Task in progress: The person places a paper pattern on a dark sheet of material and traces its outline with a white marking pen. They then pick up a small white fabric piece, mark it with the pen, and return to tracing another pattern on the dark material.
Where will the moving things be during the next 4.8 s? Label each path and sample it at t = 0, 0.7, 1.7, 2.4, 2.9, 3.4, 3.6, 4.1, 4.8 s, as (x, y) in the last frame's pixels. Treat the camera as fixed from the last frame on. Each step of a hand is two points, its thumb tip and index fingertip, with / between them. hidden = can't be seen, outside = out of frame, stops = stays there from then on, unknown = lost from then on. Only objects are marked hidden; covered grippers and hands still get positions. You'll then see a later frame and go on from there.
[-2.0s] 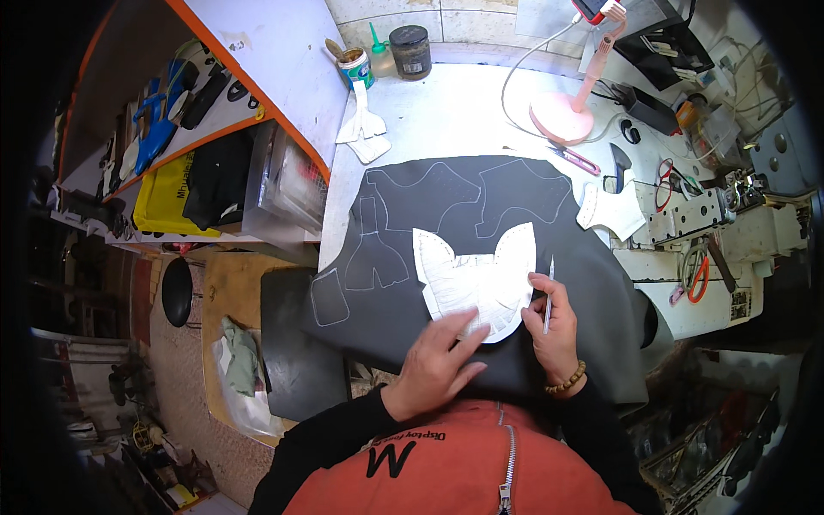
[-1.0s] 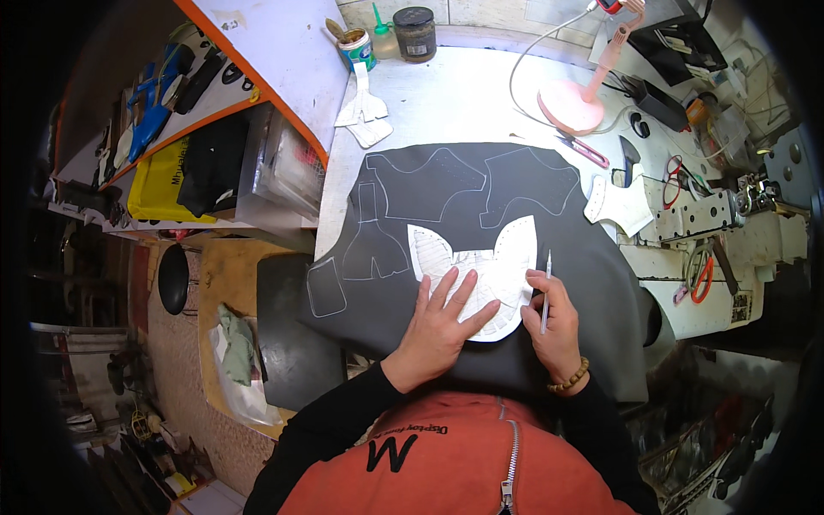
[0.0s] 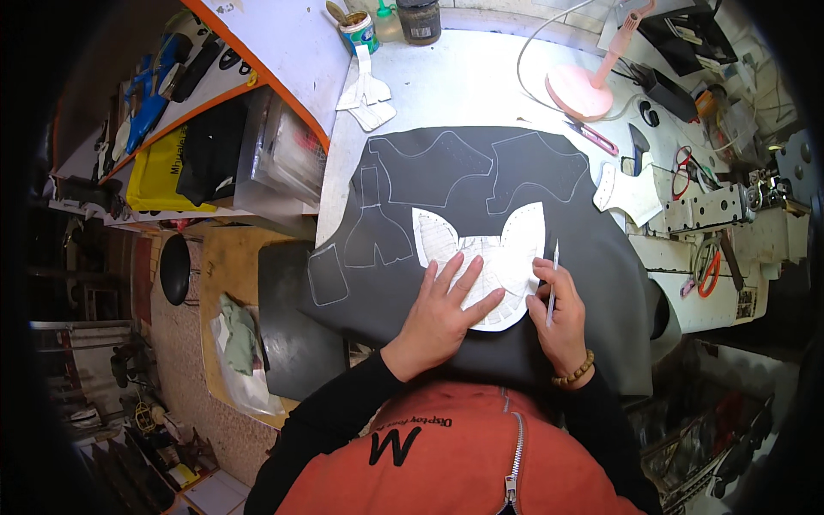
white marking pen: (552, 282) (548, 286) (544, 286) (526, 280) (447, 243) (438, 236) (437, 241) (430, 206) (436, 190)
left hand: (471, 317)/(504, 292) (479, 316)/(487, 275) (489, 333)/(498, 281) (485, 307)/(499, 275) stops
right hand: (533, 298)/(538, 274) (530, 300)/(533, 276) (529, 297)/(529, 279) (507, 278)/(500, 258) (423, 254)/(434, 252) (418, 249)/(430, 245) (418, 253)/(430, 250) (410, 217)/(423, 214) (415, 195)/(424, 199)

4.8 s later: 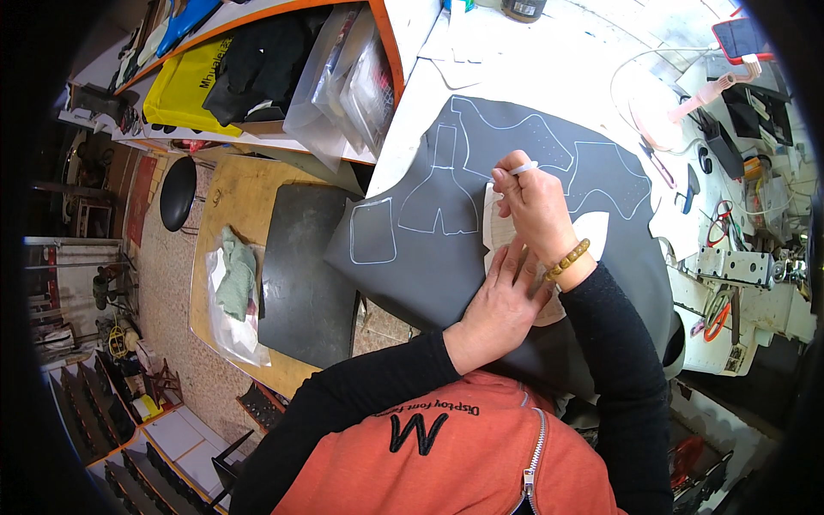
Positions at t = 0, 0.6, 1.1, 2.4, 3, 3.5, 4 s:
white marking pen: (516, 171) (519, 174) (541, 190) (551, 233) (557, 224) (561, 225) (588, 231)
right hand: (494, 169)/(499, 176) (493, 171)/(501, 176) (519, 188)/(527, 192) (535, 229)/(541, 232) (538, 221)/(541, 224) (544, 221)/(548, 224) (568, 226)/(571, 229)

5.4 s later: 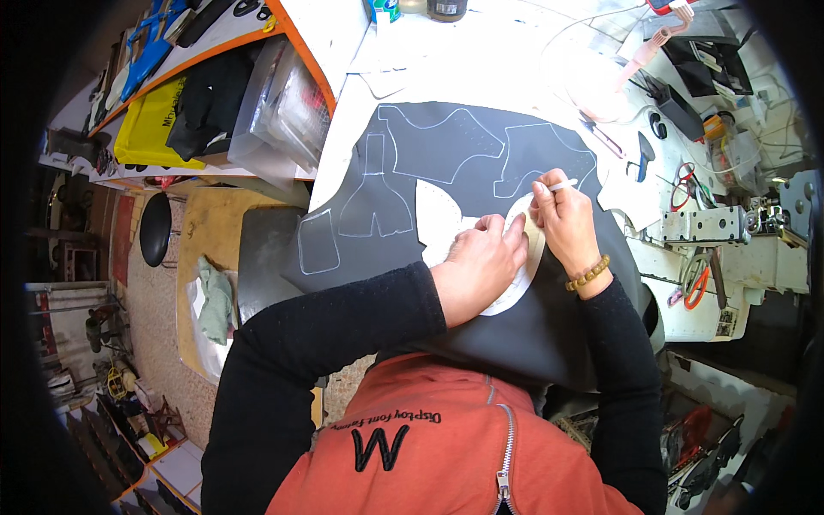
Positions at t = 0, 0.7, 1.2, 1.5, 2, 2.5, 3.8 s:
white marking pen: (556, 187) (576, 191) (570, 233) (557, 283) (520, 319) (465, 314) (473, 244)
left hand: (486, 263)/(514, 230) (472, 283)/(530, 221) (472, 286)/(531, 222) (476, 287)/(534, 227) (477, 293)/(525, 239) (490, 278)/(519, 244) (514, 287)/(519, 258)
right hand: (534, 183)/(538, 191) (562, 183)/(560, 192) (553, 227)/(559, 231) (536, 274)/(543, 279) (498, 313)/(508, 314) (443, 312)/(453, 309) (451, 252)/(455, 253)

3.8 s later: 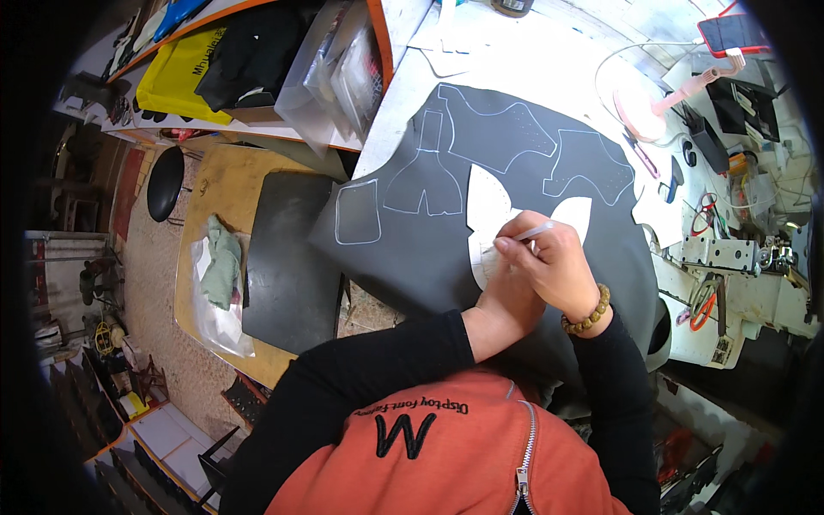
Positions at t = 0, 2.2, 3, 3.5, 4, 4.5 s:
white marking pen: (524, 236) (498, 218) (497, 226) (485, 259) (549, 212) (533, 216)
left hand: (542, 285)/(551, 257) (536, 299)/(554, 267) (534, 294)/(553, 266) (528, 299)/(542, 269) (530, 289)/(547, 261) (525, 295)/(542, 275)
right hand: (502, 241)/(505, 242) (475, 225)/(486, 221) (476, 230)/(487, 228) (465, 268)/(477, 258) (532, 205)/(530, 206) (514, 214)/(520, 215)

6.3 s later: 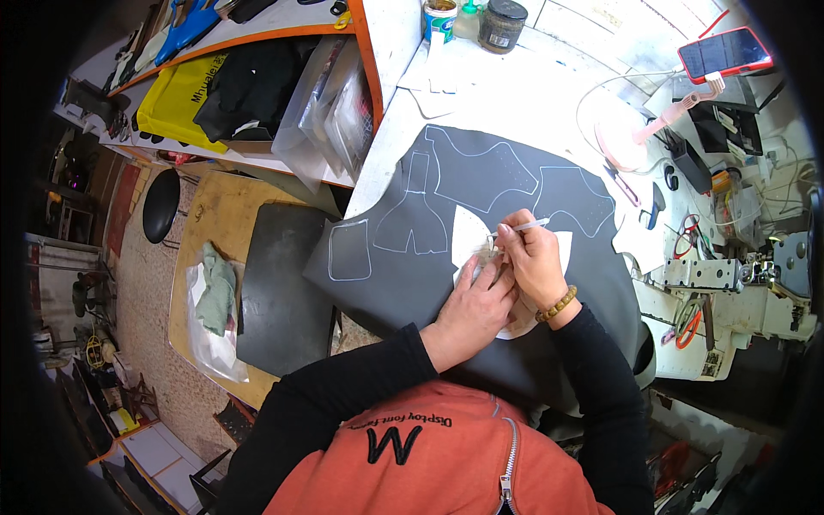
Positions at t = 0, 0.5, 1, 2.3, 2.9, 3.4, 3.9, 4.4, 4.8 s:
white marking pen: (520, 228) (516, 219) (505, 218) (494, 203) (573, 234) (524, 261) (553, 258) (538, 260) (569, 259)
left hand: (507, 317)/(515, 282) (500, 307)/(517, 280) (498, 305)/(514, 284) (503, 306)/(509, 283) (498, 309)/(521, 280) (492, 305)/(496, 289) (491, 306)/(514, 276) (493, 304)/(515, 276) (491, 297)/(520, 271)
right hand: (498, 227)/(501, 232) (494, 218)/(499, 222) (486, 220)/(494, 221) (470, 205)/(477, 208) (551, 224)/(545, 231) (502, 260)/(503, 255) (529, 252)/(527, 253) (520, 253)/(522, 252) (548, 252)/(543, 256)

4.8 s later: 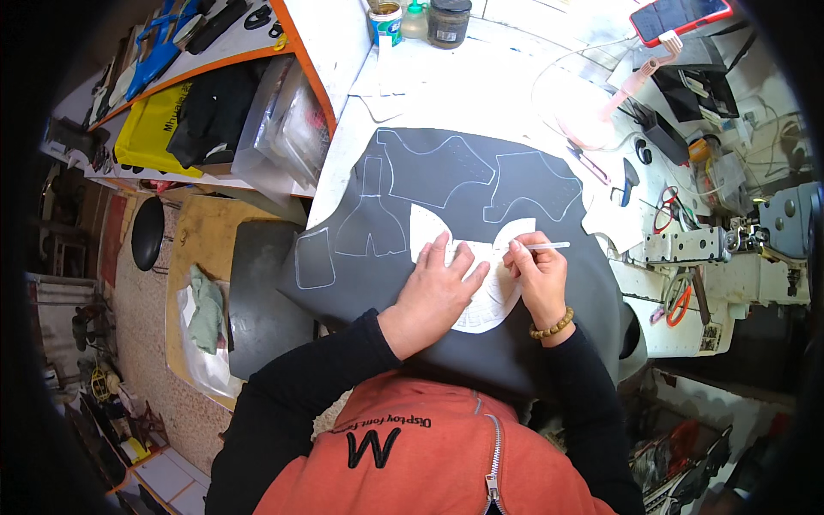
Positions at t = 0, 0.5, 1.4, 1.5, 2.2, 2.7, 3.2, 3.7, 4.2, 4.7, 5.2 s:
white marking pen: (536, 246) (527, 252) (527, 248) (529, 243) (523, 237) (537, 226) (545, 222) (551, 215) (553, 217) (545, 225) (556, 219)
left hand: (460, 292)/(485, 262) (467, 288)/(490, 264) (479, 303)/(487, 271) (478, 303)/(487, 272) (482, 299)/(488, 280) (483, 289)/(490, 276) (480, 283)/(496, 263) (481, 275)/(503, 252) stops
right hand: (513, 241)/(509, 246) (505, 250)/(505, 252) (506, 243)/(508, 244) (506, 241)/(507, 244) (504, 234)/(507, 236) (514, 223)/(513, 229) (523, 218)/(521, 225) (526, 212)/(523, 219) (529, 213)/(528, 220) (531, 214)/(532, 218) (536, 213)/(535, 219)

